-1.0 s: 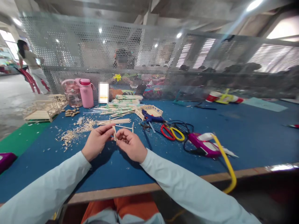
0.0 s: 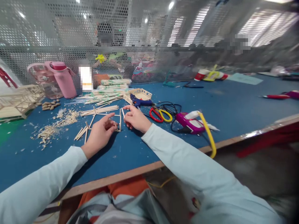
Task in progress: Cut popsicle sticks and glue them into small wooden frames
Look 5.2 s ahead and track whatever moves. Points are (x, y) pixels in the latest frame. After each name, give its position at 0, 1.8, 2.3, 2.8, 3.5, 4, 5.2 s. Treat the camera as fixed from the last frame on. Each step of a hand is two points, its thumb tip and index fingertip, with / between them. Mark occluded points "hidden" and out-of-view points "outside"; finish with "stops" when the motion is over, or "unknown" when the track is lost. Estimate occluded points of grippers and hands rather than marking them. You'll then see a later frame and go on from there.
short wooden stick: (123, 114) hidden hidden hidden (118, 113) (119, 109) (117, 119)
short wooden stick: hidden hidden hidden hidden hidden (106, 140) (107, 122)
left hand: (117, 126)/(115, 113) (119, 130)/(119, 112) (109, 132)/(111, 115) (113, 132)/(114, 114) (113, 132)/(115, 117) (92, 149)/(94, 149) (107, 124)/(108, 124)

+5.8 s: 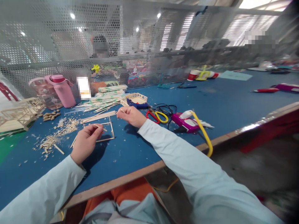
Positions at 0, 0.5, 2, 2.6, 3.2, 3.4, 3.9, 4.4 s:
short wooden stick: (117, 127) (118, 129) (113, 133) stops
short wooden stick: (100, 127) (108, 132) (111, 134) (111, 134) (110, 133) (110, 133) hidden hidden
left hand: (105, 126)/(105, 129) (113, 135)/(113, 135) (113, 137)/(113, 137) (113, 137)/(114, 136) (113, 137)/(114, 137) stops
right hand: (114, 115)/(120, 119) (119, 138)/(117, 136) (115, 133)/(113, 132) (113, 131)/(111, 131) (114, 131)/(111, 131) (113, 134)/(110, 132) (114, 136)/(112, 134) (114, 137)/(112, 135)

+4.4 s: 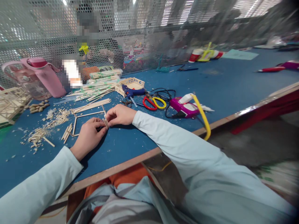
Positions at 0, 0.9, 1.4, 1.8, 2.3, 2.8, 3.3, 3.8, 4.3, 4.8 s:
blue-handled cutting pliers: hidden (123, 105) (123, 105) (125, 105) (109, 92) (119, 106) (115, 113) (106, 121) (110, 120) (109, 122)
short wooden stick: (107, 121) (106, 116) (88, 118) (92, 115) (110, 134) (116, 149) (91, 121) (92, 123) (95, 125) (97, 121)
left hand: (107, 127)/(109, 128) (101, 122)/(105, 117) (87, 113)/(94, 113) (94, 117)/(98, 118) (110, 138)/(115, 138) (114, 154)/(120, 157) (94, 117)/(99, 123) (97, 122)/(102, 130) (101, 126)/(105, 129) (100, 120)/(102, 135)
right hand: (109, 126)/(107, 125) (105, 122)/(108, 124) (129, 108)/(129, 110) (127, 114)/(135, 117) (142, 118)/(148, 127) (132, 177)/(113, 114) (142, 132)/(118, 106) (135, 135)/(111, 115) (125, 131)/(115, 116) (128, 129)/(118, 112)

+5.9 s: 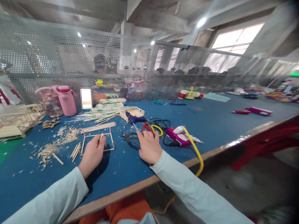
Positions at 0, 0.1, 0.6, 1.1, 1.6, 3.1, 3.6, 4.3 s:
rectangular wooden stick frame: (98, 142) (98, 142) (98, 142) (98, 142) (98, 142) (99, 144) (105, 139) (105, 139)
short wooden stick: (101, 138) (100, 141) (110, 150) (109, 151) (111, 148) (112, 152) (108, 154) hidden
short wooden stick: hidden hidden (107, 145) (108, 153) (110, 149) (100, 148) (100, 145) (102, 140)
left hand: (107, 137)/(105, 144) (101, 132)/(101, 140) (113, 145)/(113, 148) (114, 147)/(119, 151) (115, 147)/(116, 146) (99, 149)/(102, 153) (100, 145)/(103, 147) (106, 143)/(108, 145)
right hand: (140, 147)/(138, 131) (133, 147)/(137, 131) (107, 161)/(106, 137) (105, 163)/(106, 143) (110, 162)/(108, 136) (114, 153)/(113, 155) (109, 155)/(110, 156) (103, 147)/(103, 145)

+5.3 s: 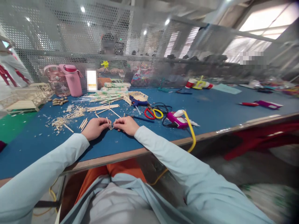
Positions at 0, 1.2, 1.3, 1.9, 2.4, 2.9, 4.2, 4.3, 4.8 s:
right hand: (114, 126)/(112, 127) (111, 128)/(110, 128) (111, 128)/(111, 127) (111, 129)/(111, 128) (111, 129)/(111, 129) (110, 129)/(112, 129) (116, 123)/(113, 123) (115, 122)/(112, 122) (142, 118)/(142, 121)

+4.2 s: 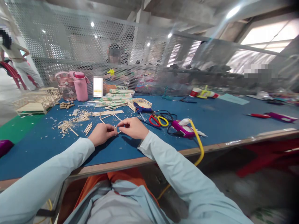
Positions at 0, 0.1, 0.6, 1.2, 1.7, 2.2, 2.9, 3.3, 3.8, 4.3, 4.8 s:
blue-handled cutting pliers: (141, 126) (141, 126) (141, 126) hidden hidden hidden hidden (138, 122) (138, 111) (151, 110) (129, 124)
short wooden stick: (117, 128) (117, 128) (117, 129) (116, 129) (120, 125) (122, 128) (123, 123) (120, 126) (126, 129) (120, 122) (116, 119)
left hand: (118, 132)/(116, 135) (118, 132)/(115, 135) (118, 133)/(116, 135) (118, 132)/(116, 135) (114, 125)/(112, 130) (99, 114)/(103, 118) (130, 122)/(127, 129) (126, 125)/(125, 133) (131, 131)/(130, 137) (126, 122)/(124, 129) (122, 119)/(120, 128)
right hand: (120, 129)/(117, 128) (119, 128)/(116, 128) (146, 124)/(146, 128) (117, 127)/(116, 127) (122, 121)/(121, 123) (126, 123)/(125, 125) (127, 124)/(125, 126) (134, 128)/(141, 130) (149, 125)/(148, 132) (142, 134)/(135, 109) (141, 137)/(129, 119)

